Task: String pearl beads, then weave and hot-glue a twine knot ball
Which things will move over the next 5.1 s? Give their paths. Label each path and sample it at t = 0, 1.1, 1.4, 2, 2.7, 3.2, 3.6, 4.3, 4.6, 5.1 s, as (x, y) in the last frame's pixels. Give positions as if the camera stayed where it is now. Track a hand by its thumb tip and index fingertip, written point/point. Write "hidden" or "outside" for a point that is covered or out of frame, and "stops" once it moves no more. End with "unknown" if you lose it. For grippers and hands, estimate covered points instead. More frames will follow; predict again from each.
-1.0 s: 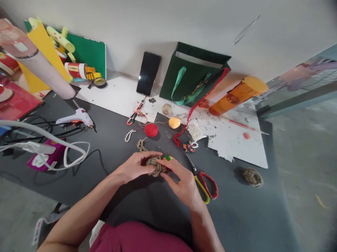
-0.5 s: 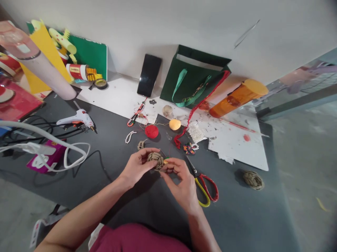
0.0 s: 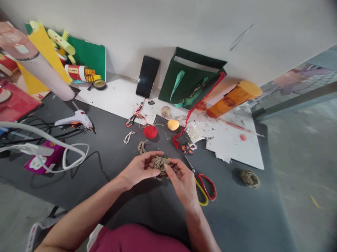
braided twine cord: (158, 165) (156, 164) (155, 163) (159, 162) (157, 162) (159, 163) (159, 159) (165, 180) (170, 177) (165, 179)
left hand: (163, 173)/(164, 155) (158, 165)/(160, 150) (156, 165)/(159, 148) (153, 162)/(159, 149) (151, 160)/(154, 144) (153, 157)/(157, 150) (141, 153)/(146, 137) (163, 183)/(176, 168) (173, 175)/(178, 177) (171, 171)/(171, 178)
right hand: (164, 165)/(163, 163) (165, 168)/(159, 165) (164, 165)/(156, 165) (168, 160)/(163, 162) (166, 162)/(158, 161) (172, 159)/(172, 156) (181, 165)/(180, 161) (177, 185)/(172, 182) (177, 179)/(171, 179) (173, 178)/(166, 178)

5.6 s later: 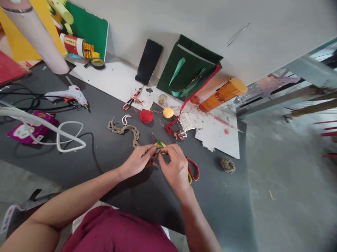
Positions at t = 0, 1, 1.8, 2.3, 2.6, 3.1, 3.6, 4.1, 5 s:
left hand: (161, 147)/(165, 150) (160, 147)/(165, 146) (160, 154)/(165, 147) (160, 154)/(166, 152) (157, 151)/(165, 150) (162, 158)/(168, 147) (156, 154)/(165, 147) (161, 154)/(164, 145) (157, 156)/(164, 146)
right hand: (162, 153)/(160, 156) (161, 152)/(160, 151) (163, 154)/(162, 148) (164, 156)/(159, 151) (164, 153)/(164, 153) (164, 151)/(166, 152) (162, 155)/(161, 152) (165, 151)/(166, 155) (164, 155)/(162, 153)

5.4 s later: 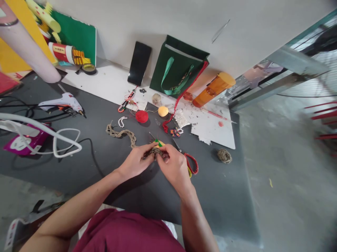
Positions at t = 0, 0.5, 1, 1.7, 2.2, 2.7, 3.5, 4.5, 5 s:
braided twine cord: (155, 152) (157, 151) (155, 151) (160, 150) (160, 147) (158, 146) stops
left hand: (154, 154)/(162, 146) (154, 154)/(161, 144) (154, 154)/(161, 142) (154, 145)/(161, 140) (154, 150)/(160, 143) (155, 153)/(160, 143) (153, 150)/(160, 142) (154, 151)/(161, 143) (152, 150)/(158, 138)
right hand: (160, 154)/(158, 154) (159, 154)/(156, 150) (159, 153)/(157, 151) (163, 150)/(164, 147) (164, 148)/(165, 145) (160, 149)/(162, 147) (162, 151)/(159, 148) stops

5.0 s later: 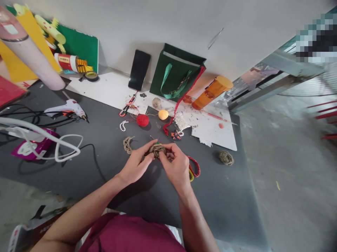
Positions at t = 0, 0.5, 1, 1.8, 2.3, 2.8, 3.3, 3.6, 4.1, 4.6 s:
left hand: (153, 153)/(159, 141) (152, 150)/(162, 145) (157, 156)/(161, 144) (151, 151)/(161, 146) (158, 154)/(161, 144) (157, 154)/(162, 149) (155, 152)/(160, 156) (156, 154)/(161, 148) (153, 152)/(159, 149) (151, 151)/(158, 150)

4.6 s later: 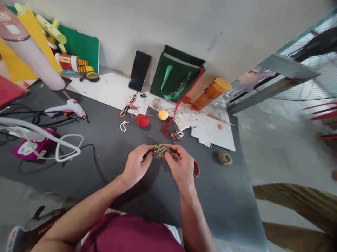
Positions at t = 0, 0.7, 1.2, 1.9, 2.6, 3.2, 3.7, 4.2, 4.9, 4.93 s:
left hand: (151, 152)/(158, 150) (158, 153)/(158, 153) (152, 154)/(159, 148) (150, 159)/(161, 152) (152, 158)/(161, 149) (158, 155)/(161, 145) (154, 153)/(160, 148) (157, 155)/(161, 148) (154, 151)/(162, 147) (155, 151)/(162, 147)

